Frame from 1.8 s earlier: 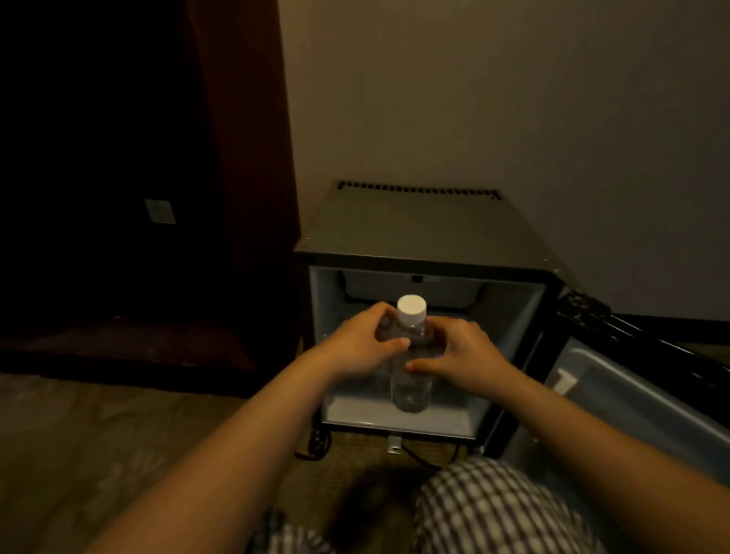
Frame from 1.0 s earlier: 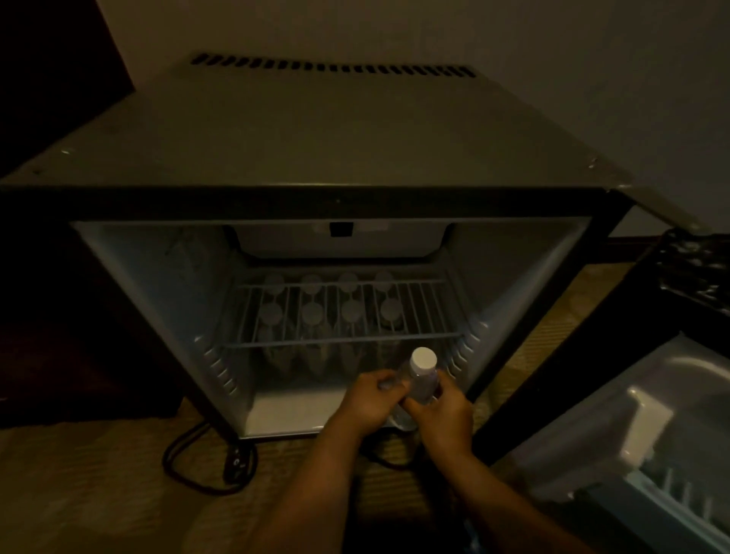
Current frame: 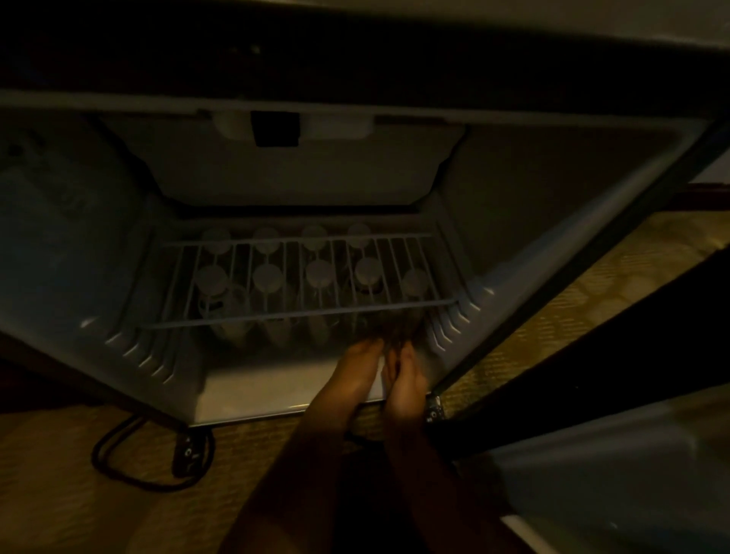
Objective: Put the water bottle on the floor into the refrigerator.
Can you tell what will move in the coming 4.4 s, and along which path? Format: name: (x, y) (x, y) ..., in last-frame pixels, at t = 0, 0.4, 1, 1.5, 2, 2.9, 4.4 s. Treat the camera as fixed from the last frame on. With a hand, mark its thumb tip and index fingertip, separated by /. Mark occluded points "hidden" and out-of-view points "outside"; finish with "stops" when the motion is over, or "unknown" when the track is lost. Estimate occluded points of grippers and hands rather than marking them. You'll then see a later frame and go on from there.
clear water bottle with white cap: (402, 316) (403, 301) (393, 274) (396, 262) stops

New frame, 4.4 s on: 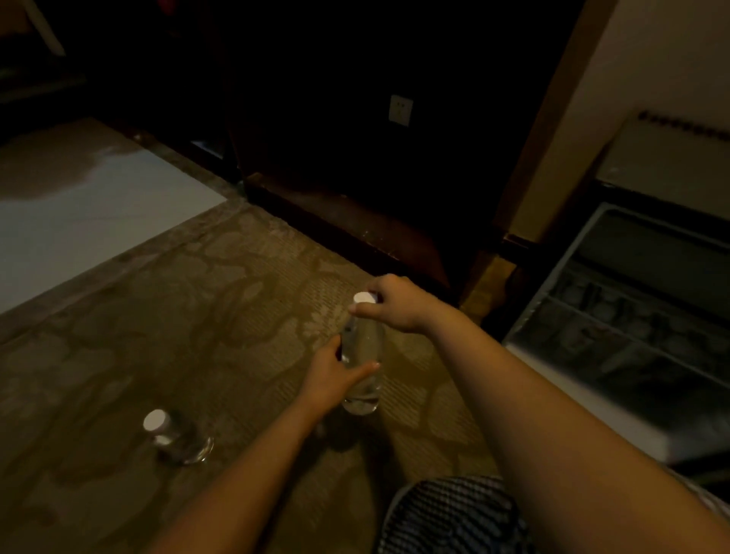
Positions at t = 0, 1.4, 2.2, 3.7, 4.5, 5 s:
clear water bottle with white cap: (362, 356) outside (671, 410) (689, 390) hidden hidden
left hand: (377, 366)/(362, 338) outside (654, 400)/(647, 404) (653, 401)/(658, 410) (677, 346)/(655, 359) (452, 304)/(437, 293)
right hand: (345, 308)/(365, 311) outside (682, 392)/(695, 394) (675, 420)/(669, 411) (725, 356)/(705, 350) (493, 291)/(483, 274)

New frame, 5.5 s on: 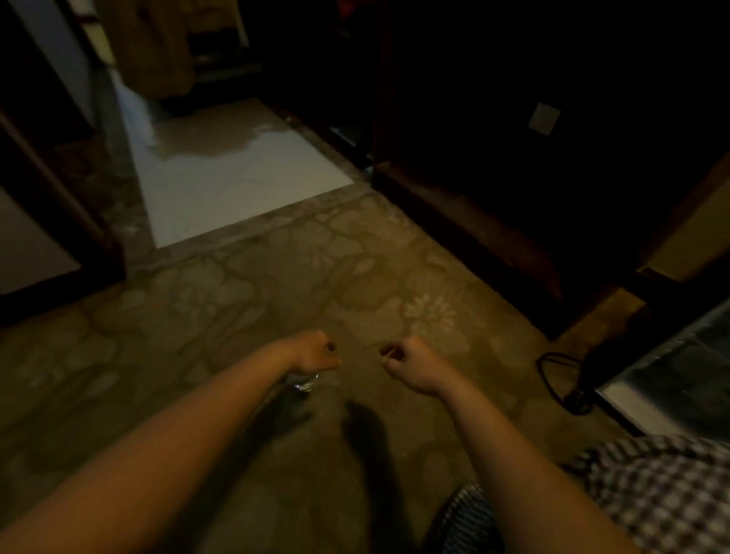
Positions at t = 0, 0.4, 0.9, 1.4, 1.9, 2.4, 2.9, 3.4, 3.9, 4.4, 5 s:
clear water bottle with white cap: (302, 379) (299, 362) (313, 374) (416, 339) outside outside outside outside outside outside outside
left hand: (338, 359)/(333, 353) (311, 370)/(297, 336) (311, 362)/(307, 349) (423, 312)/(421, 300) outside outside outside outside outside outside outside
right hand: (383, 360)/(381, 353) (384, 376)/(382, 373) (373, 376)/(371, 377) (412, 358)/(431, 303) (689, 308)/(726, 218) outside outside outside outside outside outside

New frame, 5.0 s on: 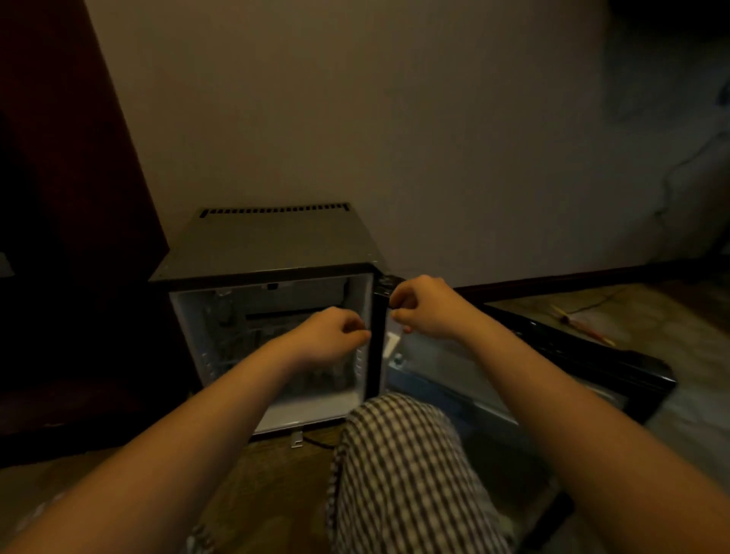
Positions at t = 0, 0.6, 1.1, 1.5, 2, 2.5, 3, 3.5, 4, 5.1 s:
clear water bottle with white cap: hidden outside outside outside outside (524, 288) (289, 305) (251, 335) (258, 319) (258, 307)
left hand: (370, 332)/(369, 331) outside outside outside outside (500, 325)/(487, 288) (304, 337)/(306, 308) (257, 368)/(264, 361) (252, 350)/(255, 342) (271, 350)/(270, 355)
right hand: (390, 312)/(389, 306) outside/(695, 529) outside outside outside (503, 242)/(511, 222) (282, 310)/(287, 276) (246, 341)/(253, 320) (254, 323)/(260, 321) (282, 340)/(289, 337)

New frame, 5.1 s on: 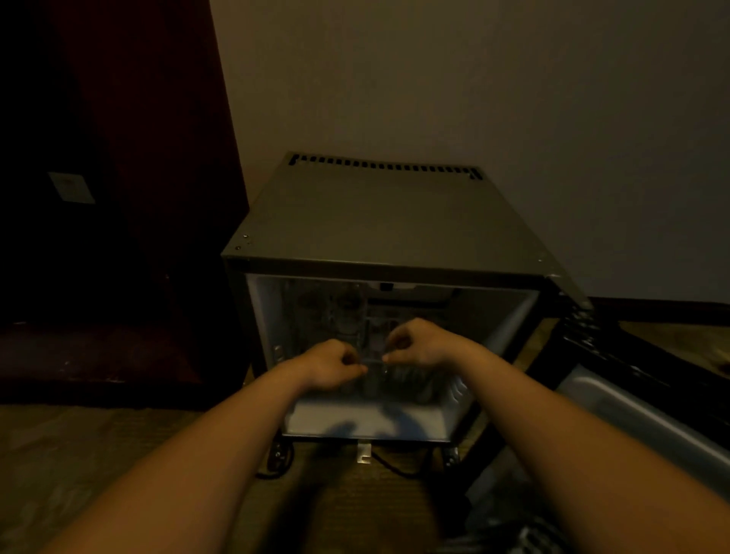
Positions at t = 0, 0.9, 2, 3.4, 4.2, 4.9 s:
clear water bottle with white cap: hidden hidden hidden hidden (403, 366) (390, 322)
left hand: (363, 368)/(358, 370) outside outside outside (383, 383)/(377, 369) (380, 347)/(381, 336)
right hand: (381, 358)/(385, 349) outside outside outside (391, 364)/(396, 321) (388, 315)/(394, 310)

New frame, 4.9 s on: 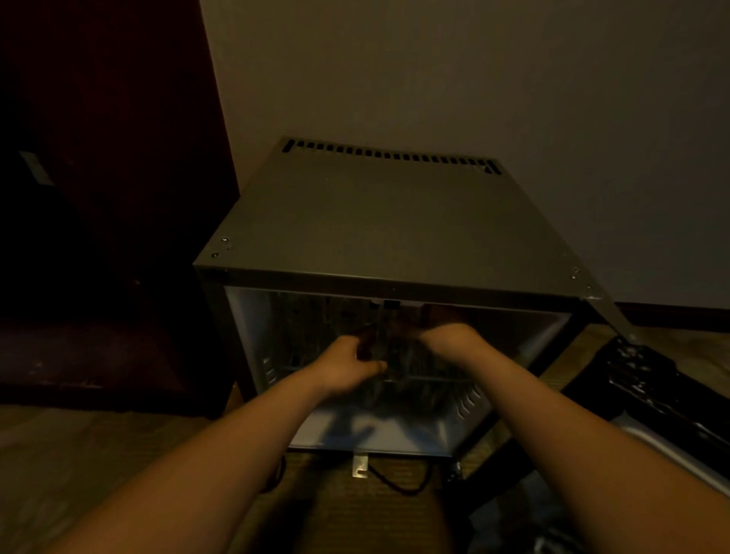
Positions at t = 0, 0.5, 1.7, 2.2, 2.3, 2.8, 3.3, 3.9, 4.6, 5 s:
clear water bottle with white cap: (394, 340) (391, 336) (485, 434) hidden hidden hidden hidden hidden hidden hidden
left hand: (380, 365)/(382, 350) (377, 353)/(372, 343) outside unknown
right hand: (391, 327)/(398, 320) (383, 317)/(399, 305) outside unknown

